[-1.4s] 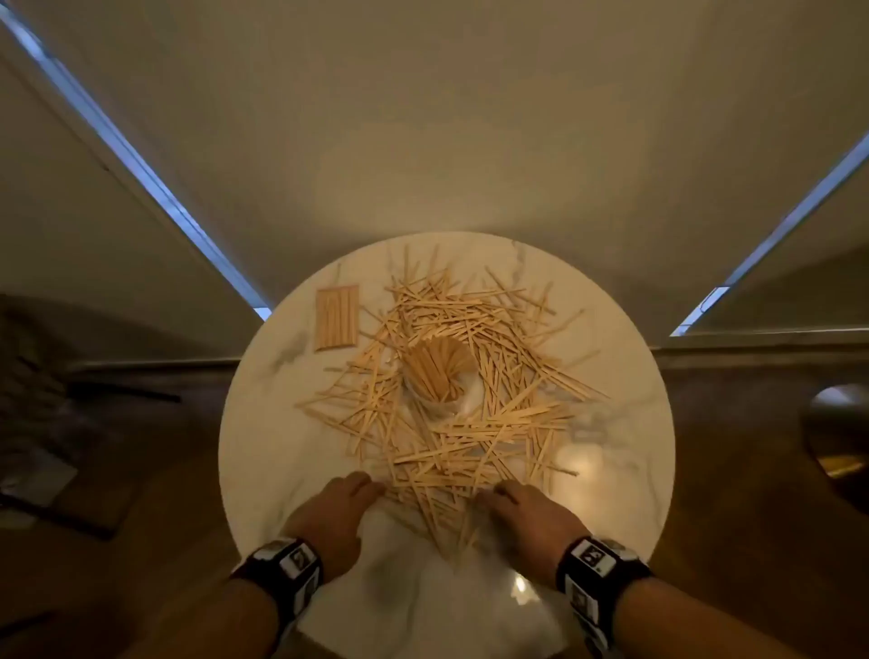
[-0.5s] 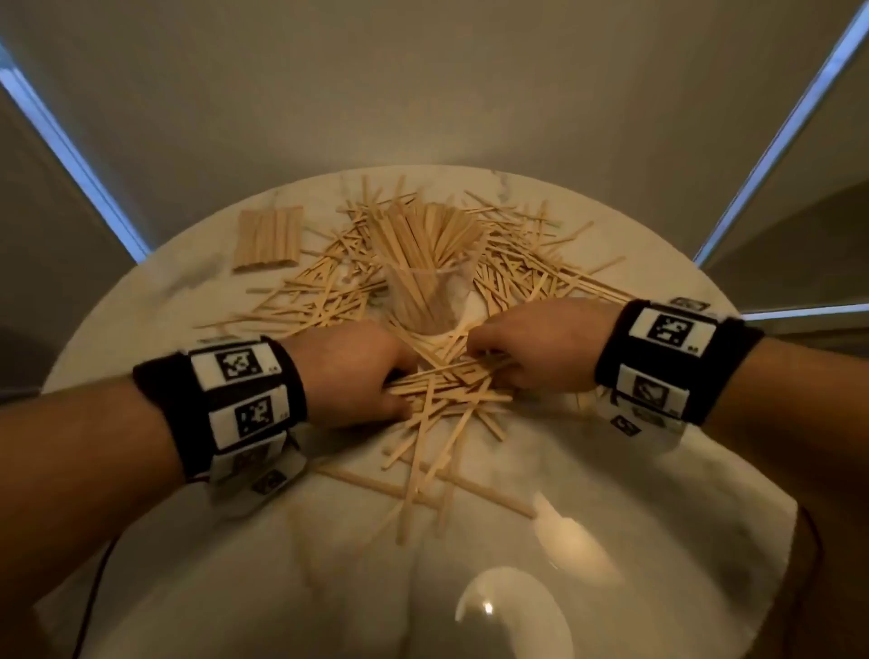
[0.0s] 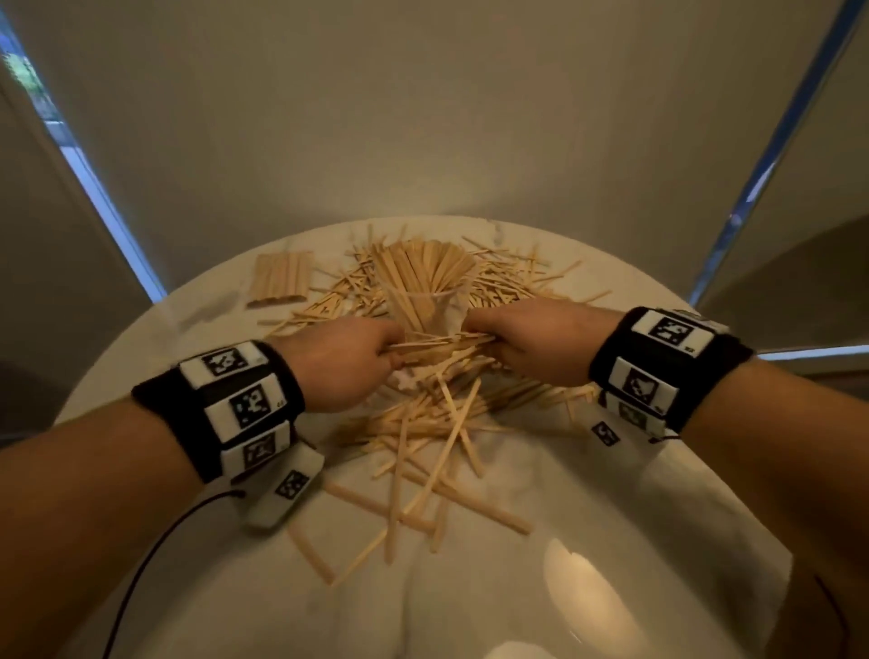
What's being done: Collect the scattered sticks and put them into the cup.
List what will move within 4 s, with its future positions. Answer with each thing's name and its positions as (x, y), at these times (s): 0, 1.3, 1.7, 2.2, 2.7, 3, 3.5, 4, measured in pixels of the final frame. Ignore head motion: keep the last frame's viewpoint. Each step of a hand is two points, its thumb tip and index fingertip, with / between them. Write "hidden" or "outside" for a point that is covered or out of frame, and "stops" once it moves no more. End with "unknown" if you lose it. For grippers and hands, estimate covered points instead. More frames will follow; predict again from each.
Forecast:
bunch of wooden sticks: (437, 347) (435, 200) (346, 250) (305, 271) (343, 269) (387, 286) (362, 272) (381, 278)
left hand: (403, 349)/(397, 365) (383, 249)/(375, 288) (362, 210)/(402, 263) (266, 218)/(303, 242) (375, 256)/(411, 253) (423, 295)/(440, 322) (387, 262)/(408, 301) (400, 258)/(424, 304)
right hand: (482, 342)/(472, 342) (495, 234)/(496, 262) (382, 288)/(392, 315) (393, 302)/(421, 339) (492, 124)/(483, 185) (522, 130)/(491, 170) (526, 157)/(487, 211) (447, 193)/(407, 177)

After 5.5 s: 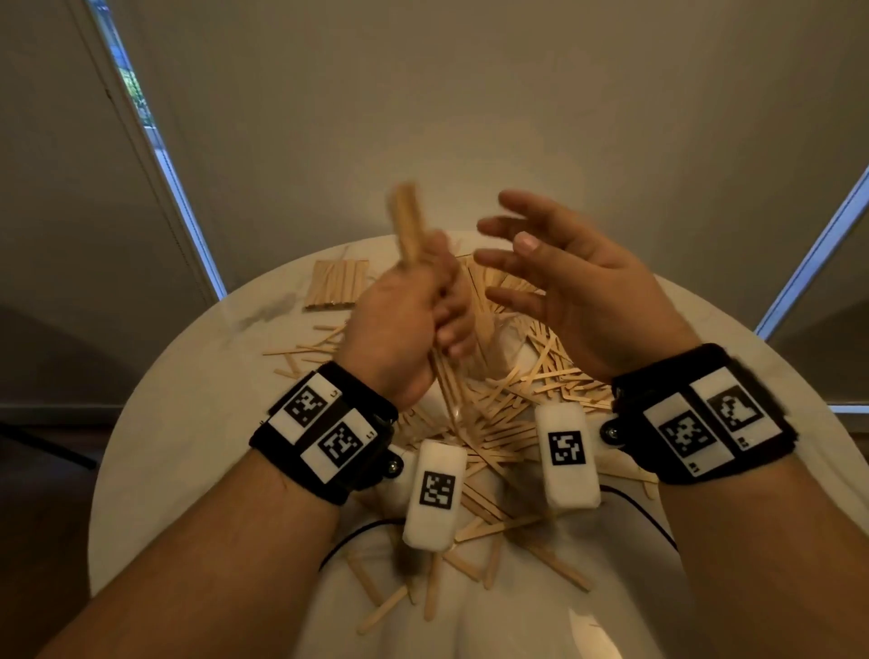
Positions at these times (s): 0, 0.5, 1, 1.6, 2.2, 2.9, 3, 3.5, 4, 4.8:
bunch of wooden sticks: (429, 306) (406, 266) (426, 283) (451, 308) (452, 277) (515, 236) (512, 254) (467, 287) (469, 297) (473, 311)
left hand: (444, 234)/(453, 286) (401, 219)/(432, 259) (415, 242)/(370, 187) (446, 262)/(453, 253) (420, 249)/(405, 263) (452, 265)/(431, 246) (489, 285)/(439, 240) (491, 324)/(458, 263) (479, 314)/(472, 289) (460, 273)/(455, 278)
right hand: (517, 243)/(497, 211) (459, 331)/(447, 339) (462, 323)/(459, 354) (457, 332)/(446, 344) (489, 273)/(486, 268) (547, 187)/(570, 192) (507, 199)/(525, 198) (441, 291)/(457, 253) (460, 246)/(455, 246) (457, 289)/(463, 261)

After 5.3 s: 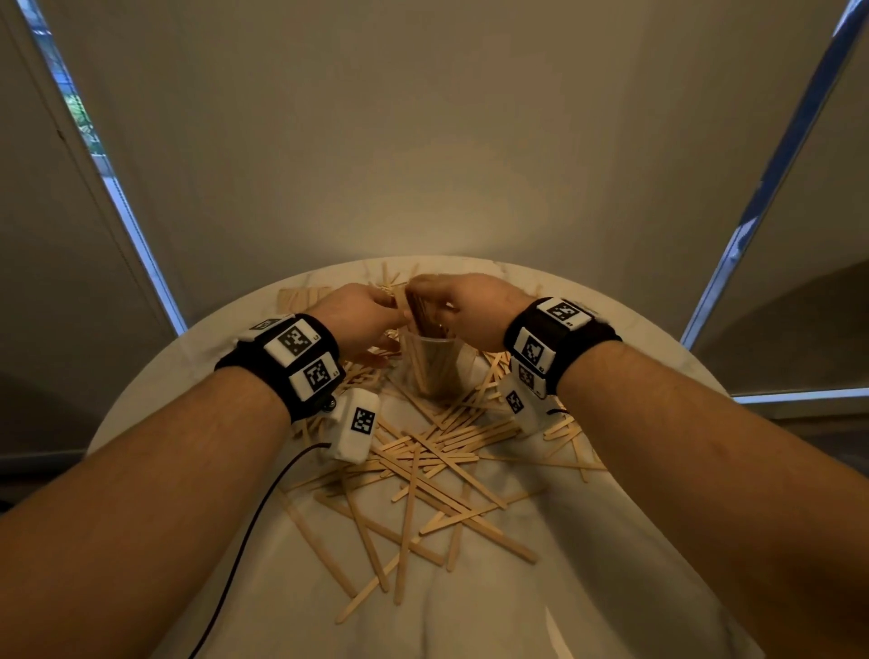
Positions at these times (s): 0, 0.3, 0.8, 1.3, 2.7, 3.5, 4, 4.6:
bunch of wooden sticks: (424, 446) (424, 446) (424, 446) (412, 457) (428, 366) (392, 292) (338, 312) (380, 337)
left hand: (410, 315)/(413, 318) (407, 298)/(410, 311) (286, 508)/(323, 453) (359, 477)/(361, 456) (400, 378)/(389, 396) (395, 274)/(406, 313) (302, 272)/(327, 284) (391, 310)/(424, 334)
right hand: (431, 303)/(404, 281) (426, 293)/(412, 274) (465, 525)/(425, 438) (472, 456)/(453, 413) (458, 368)/(465, 379) (394, 310)/(376, 317) (399, 343)/(410, 379) (454, 259)/(437, 257)

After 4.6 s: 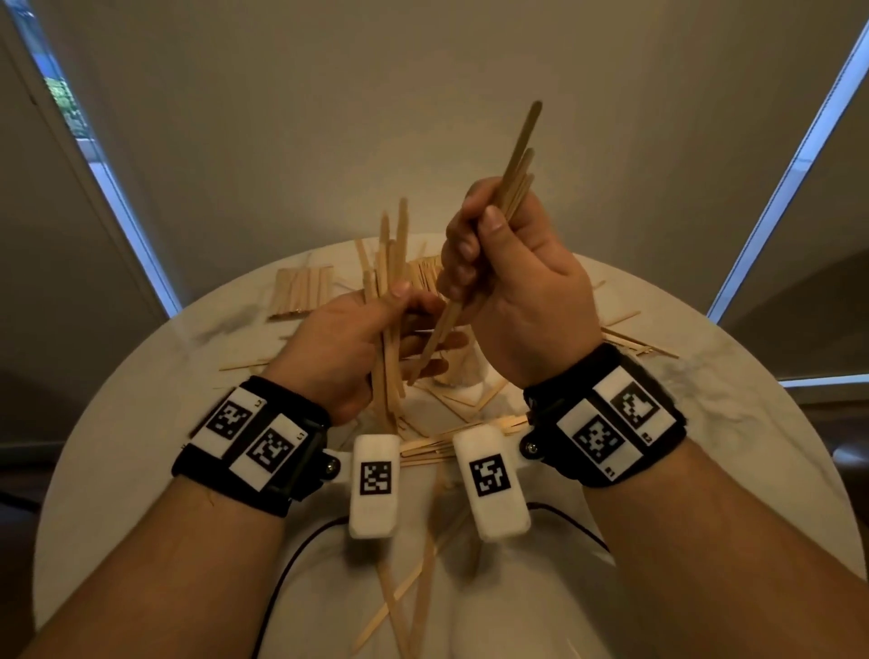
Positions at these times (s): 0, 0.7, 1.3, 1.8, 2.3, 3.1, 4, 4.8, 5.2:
bunch of wooden sticks: (394, 312) (419, 303) (419, 302) (417, 321) (365, 293) (386, 276) (440, 283) (498, 280) (472, 310)
left hand: (404, 284)/(442, 312) (413, 293)/(449, 316) (428, 302)/(434, 337) (441, 308)/(451, 346) (377, 263)/(390, 284) (394, 265)/(398, 241) (428, 252)/(414, 266) (449, 312)/(445, 314) (456, 319)/(432, 282)
right hand: (482, 218)/(463, 215) (457, 239)/(435, 237) (444, 259)/(490, 177) (472, 259)/(460, 181) (447, 265)/(441, 259) (413, 315)/(409, 341) (462, 284)/(464, 280) (491, 214)/(520, 219) (459, 289)/(470, 242)

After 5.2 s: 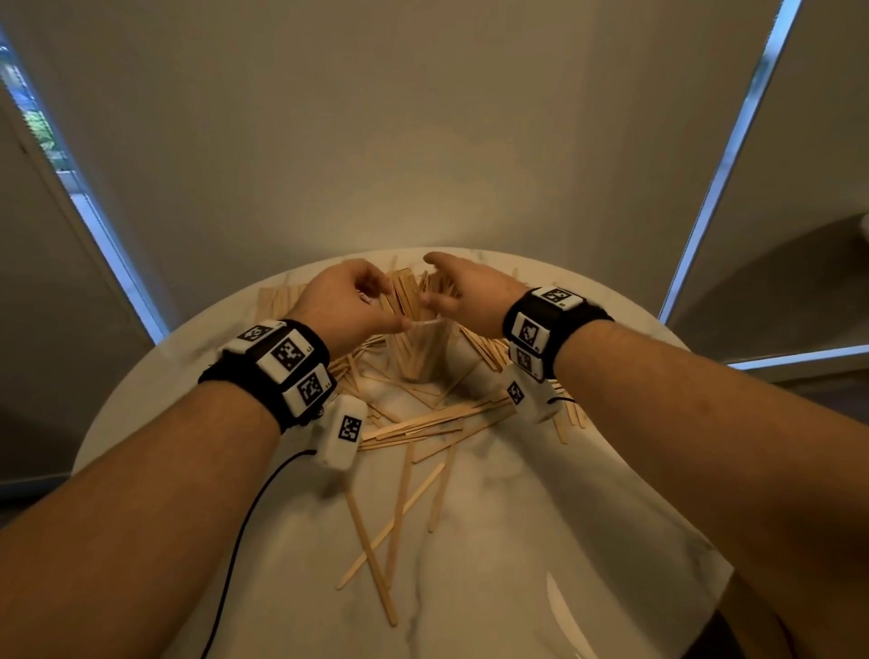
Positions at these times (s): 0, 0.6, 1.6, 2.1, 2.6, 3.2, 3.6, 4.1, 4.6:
bunch of wooden sticks: hidden (425, 415) (434, 422) (442, 436) (437, 436) (429, 420) (421, 409) (419, 398) (414, 380)
left hand: (414, 320)/(393, 290) (413, 320)/(397, 268) (339, 427)/(330, 388) (419, 496)/(374, 449) (447, 558)/(378, 521) (403, 425)/(376, 414) (401, 458)/(374, 389) (389, 421)/(368, 398) (371, 381)/(370, 381)
right hand: (418, 296)/(427, 255) (409, 288)/(406, 260) (517, 404)/(519, 374) (495, 444)/(472, 383) (480, 447)/(460, 394) (492, 455)/(446, 371) (476, 409)/(459, 371) (474, 400)/(459, 373) (474, 378)/(465, 382)

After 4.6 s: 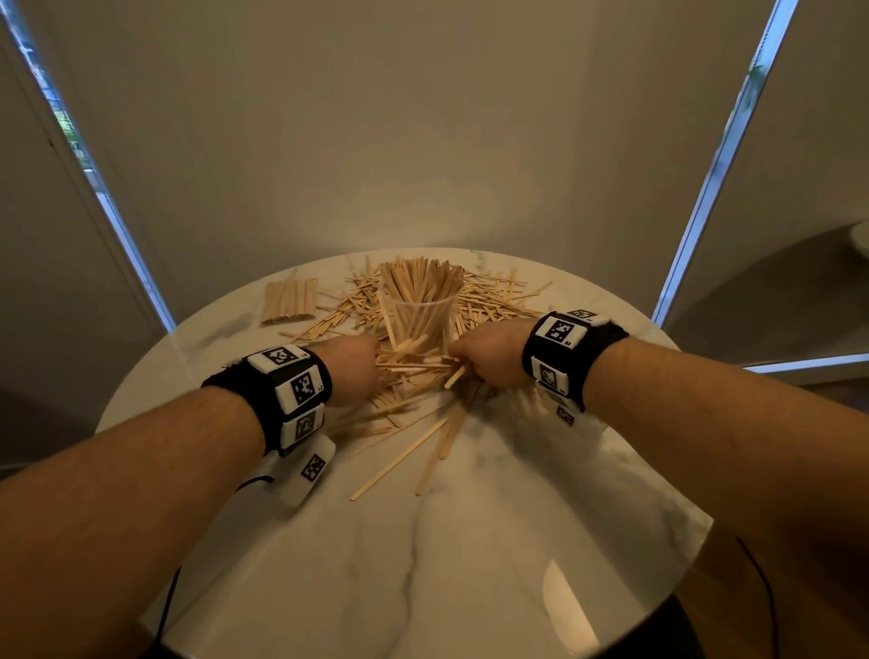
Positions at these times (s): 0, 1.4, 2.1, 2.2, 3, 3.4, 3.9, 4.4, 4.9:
bunch of wooden sticks: (414, 364) (440, 255) (471, 262) (475, 260) (452, 257) (458, 250) (446, 263) (463, 257) (501, 250)
left hand: (374, 365)/(372, 366) (405, 267)/(393, 288) (389, 259)/(403, 280) (388, 254)/(401, 277) (409, 286)/(429, 299) (409, 288)/(433, 310) (425, 295)/(418, 337) (431, 309)/(422, 344) (406, 303)/(427, 320)
right hand: (470, 366)/(461, 370) (466, 197)/(436, 228) (491, 206)/(473, 227) (495, 199)/(467, 212) (436, 215)/(436, 263) (428, 225)/(430, 268) (419, 251)/(409, 277) (447, 232)/(433, 255) (484, 213)/(465, 240)

